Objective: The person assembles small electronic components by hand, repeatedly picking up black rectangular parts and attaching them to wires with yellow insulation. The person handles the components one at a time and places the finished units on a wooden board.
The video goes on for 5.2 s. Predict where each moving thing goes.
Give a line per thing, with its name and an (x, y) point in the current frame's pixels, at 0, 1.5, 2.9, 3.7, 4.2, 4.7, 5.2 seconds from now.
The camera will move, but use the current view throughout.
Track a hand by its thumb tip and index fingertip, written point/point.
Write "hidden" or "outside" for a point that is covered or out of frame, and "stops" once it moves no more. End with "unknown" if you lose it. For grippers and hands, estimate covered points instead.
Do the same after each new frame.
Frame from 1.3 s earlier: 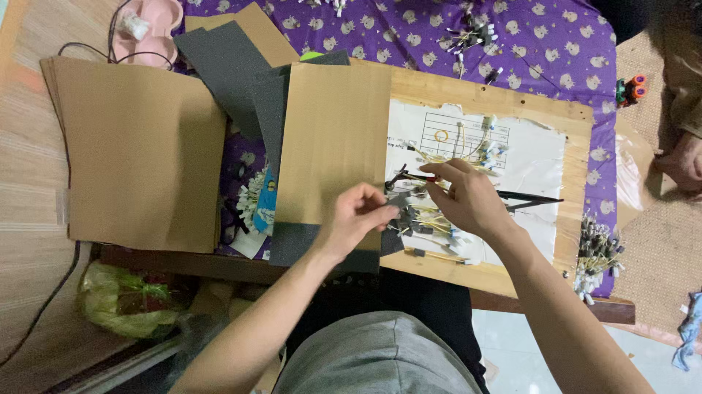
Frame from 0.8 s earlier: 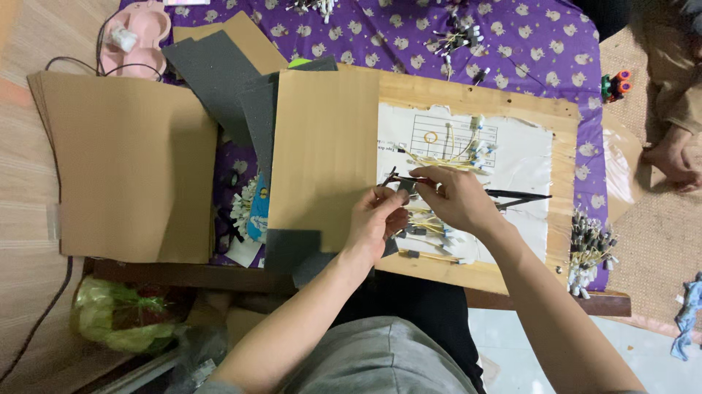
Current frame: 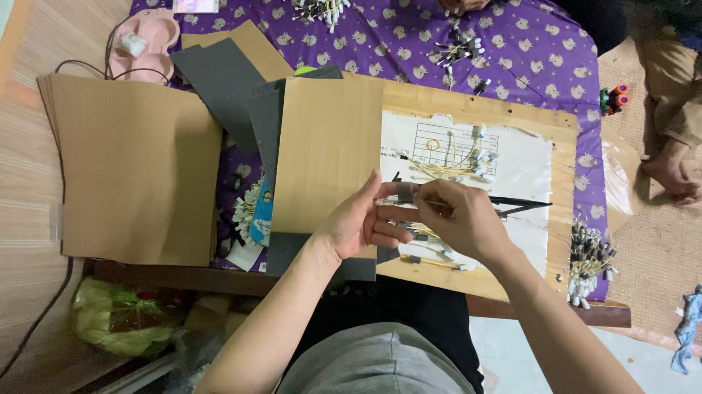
black foam piece: hidden hidden (308, 238) (416, 189) (419, 188) (423, 192) (428, 187)
yellow wire with white connectors: hidden hidden (417, 176) (420, 180) (425, 186) (433, 191) (433, 185)
left hand: (377, 175)/(411, 190) (400, 217)/(409, 205) (328, 248)/(309, 231) (411, 197)/(407, 201) (413, 201)/(420, 218) (424, 206)/(430, 184) (419, 196)/(421, 196)
right hand: (424, 204)/(424, 194) (457, 161)/(454, 152) (426, 180)/(417, 172) (431, 190)/(423, 172) (433, 186)/(433, 180) (447, 192)/(446, 191) (447, 194)/(449, 189)

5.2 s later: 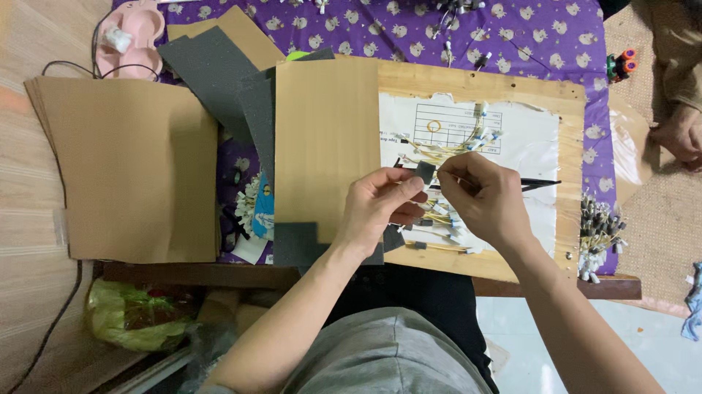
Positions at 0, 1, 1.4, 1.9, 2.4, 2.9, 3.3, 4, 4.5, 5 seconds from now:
black foam piece: (424, 172) (420, 191) (414, 201) hidden hidden hidden hidden hidden hidden hidden
yellow wire with white connectors: (430, 170) (413, 192) (405, 202) hidden hidden hidden hidden hidden hidden hidden
black foam piece: hidden hidden hidden hidden hidden hidden (343, 203) (416, 179) (415, 173) (412, 167)
yellow wire with white connectors: hidden hidden hidden hidden (459, 108) (443, 129) (427, 141) (423, 169) stops
yellow wire with white connectors: hidden hidden hidden hidden hidden hidden hidden (437, 164) (436, 165) (456, 160)
left hand: (415, 182)/(417, 182) (420, 204)/(429, 180) (416, 210)/(420, 191) (375, 203)/(378, 193) (312, 247)/(309, 231) (335, 228)/(310, 218) (359, 206)/(339, 201) (408, 189)/(405, 191) (412, 177)/(407, 186) (384, 162)/(416, 177)
right hand: (445, 179)/(447, 174) (439, 195)/(436, 199) (432, 203)/(433, 210) (467, 158)/(464, 153) (462, 108)/(459, 108) (434, 138)/(436, 139) (413, 154)/(417, 154) (428, 175)/(428, 165) (428, 175)/(429, 167) (432, 171)/(435, 170)

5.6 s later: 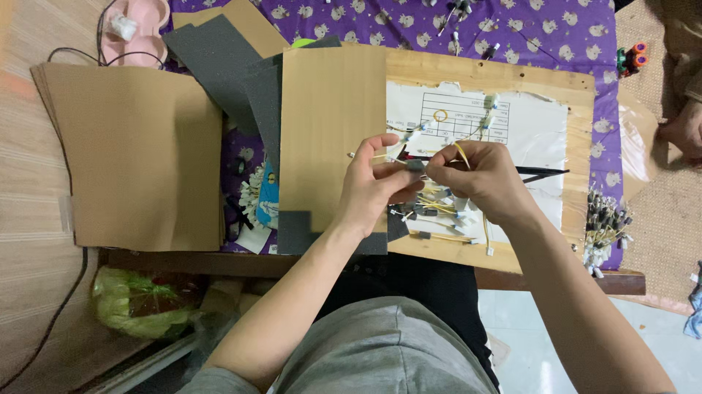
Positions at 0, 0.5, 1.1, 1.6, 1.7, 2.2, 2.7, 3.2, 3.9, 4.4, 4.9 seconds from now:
black foam piece: (415, 165) (414, 180) hidden hidden hidden hidden hidden hidden hidden hidden hidden
yellow wire with white connectors: (423, 166) (423, 180) (419, 187) (422, 185) (426, 192) (429, 185) hidden hidden hidden hidden hidden
black foam piece: hidden hidden hidden hidden hidden hidden hidden hidden (293, 220) (416, 172) (415, 165)
yellow wire with white connectors: (463, 156) (451, 166) (473, 228) (468, 202) (462, 213) (479, 212) (466, 157) (414, 146) (427, 161) stops
left hand: (408, 172)/(397, 142) (415, 190)/(412, 135) (397, 180)/(400, 158) (417, 192)/(420, 166) (410, 182)/(411, 168) (406, 180)/(407, 177) (326, 221)/(332, 200) (298, 237)/(297, 219) (302, 238)/(287, 204) (413, 181)/(406, 186) (416, 172)/(405, 182)
right hand: (432, 171)/(433, 172) (428, 183)/(429, 183) (419, 196)/(417, 190) (424, 183)/(422, 188) (440, 167)/(418, 178) (488, 195)/(467, 195) (445, 172)/(436, 162) (412, 151)/(408, 140) (428, 168)/(430, 156) stops

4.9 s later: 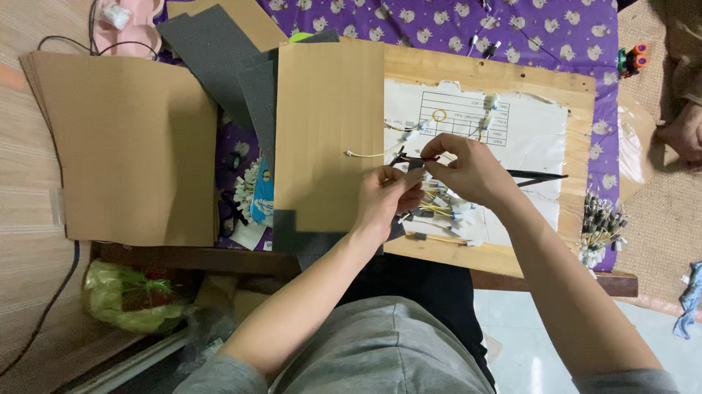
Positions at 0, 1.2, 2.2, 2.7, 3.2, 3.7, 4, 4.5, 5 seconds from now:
yellow wire with white connectors: (426, 161) (427, 167) (438, 178) hidden hidden hidden hidden hidden hidden
black foam piece: hidden hidden hidden hidden hidden hidden hidden (349, 194) (414, 166)
yellow wire with white connectors: hidden hidden hidden hidden (406, 157) (418, 158) stops
left hand: (416, 172)/(405, 181) (417, 175)/(415, 135) (423, 187)/(426, 174) (451, 203)/(442, 186) (390, 148)/(384, 155) (286, 240)/(289, 205) (291, 239)/(283, 225) (344, 202)/(338, 202) (405, 180)/(401, 182)
right hand: (429, 166)/(426, 155) (436, 167)/(440, 164) (478, 147)/(469, 134) (466, 152)/(462, 139) (416, 160)/(419, 152) (426, 161)/(429, 156) (426, 162)/(431, 156) stops

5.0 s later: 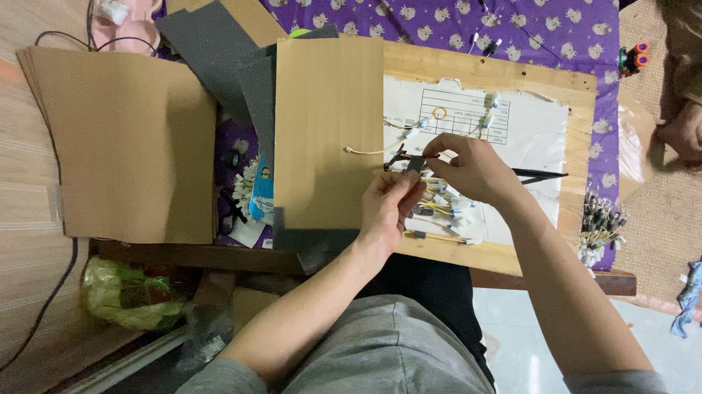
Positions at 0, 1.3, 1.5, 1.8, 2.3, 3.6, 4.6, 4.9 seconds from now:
black foam piece: (416, 164) (419, 168) (419, 166) (421, 169) (406, 188) hidden hidden hidden
yellow wire with white connectors: (423, 158) (424, 168) (425, 166) (429, 171) (423, 190) hidden hidden hidden
black foam piece: hidden hidden hidden hidden hidden hidden (329, 182) (417, 173)
yellow wire with white connectors: (380, 151) (380, 151) (380, 151) (380, 151) (380, 151) (360, 224) (422, 153) (422, 153)
left hand: (407, 179)/(403, 180) (415, 176)/(410, 155) (409, 165)/(404, 146) (408, 158)/(410, 136) (405, 196)/(405, 185) (269, 223)/(258, 220) (322, 186)/(318, 186) (413, 180)/(406, 186)
right hand: (430, 166)/(428, 155) (435, 168)/(438, 164) (438, 174)/(438, 168) (439, 177)/(440, 174) (407, 135)/(403, 126) (368, 223)/(364, 209) (420, 153)/(422, 146) (428, 164)/(427, 150)

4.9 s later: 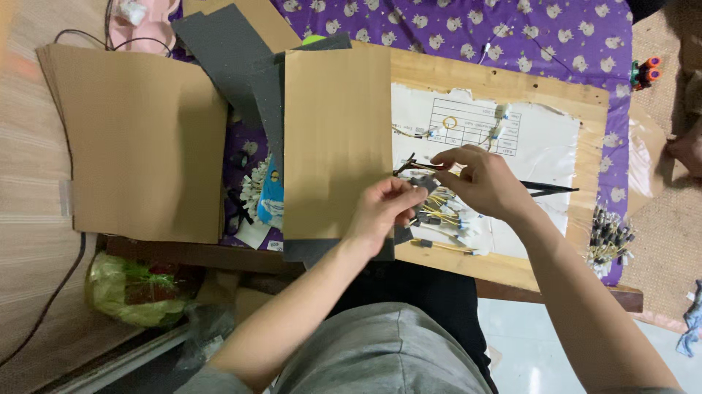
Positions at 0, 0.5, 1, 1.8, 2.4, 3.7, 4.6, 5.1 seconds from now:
black foam piece: (426, 185) (422, 170) (425, 169) (424, 175) (424, 187) hidden hidden hidden
yellow wire with white connectors: (431, 165) (431, 165) (432, 167) (430, 176) (422, 188) hidden hidden hidden
black foam piece: hidden hidden hidden hidden hidden (385, 278) (427, 173) (428, 174)
yellow wire with white connectors: (414, 134) (414, 134) (414, 134) (414, 134) (414, 134) (450, 108) (432, 163) (431, 165)
left hand: (422, 192)/(414, 197) (417, 178)/(413, 183) (423, 174)/(423, 192) (416, 173)/(420, 160) (426, 198)/(433, 157) (385, 274)/(379, 269) (414, 181)/(409, 182) (417, 181)/(419, 177)
right hand: (437, 176)/(436, 161) (436, 172)/(431, 159) (441, 169)/(440, 161) (447, 188)/(445, 181) (444, 189)/(437, 193) (461, 117)/(455, 114) (439, 173)/(433, 156) (439, 173)/(433, 159)

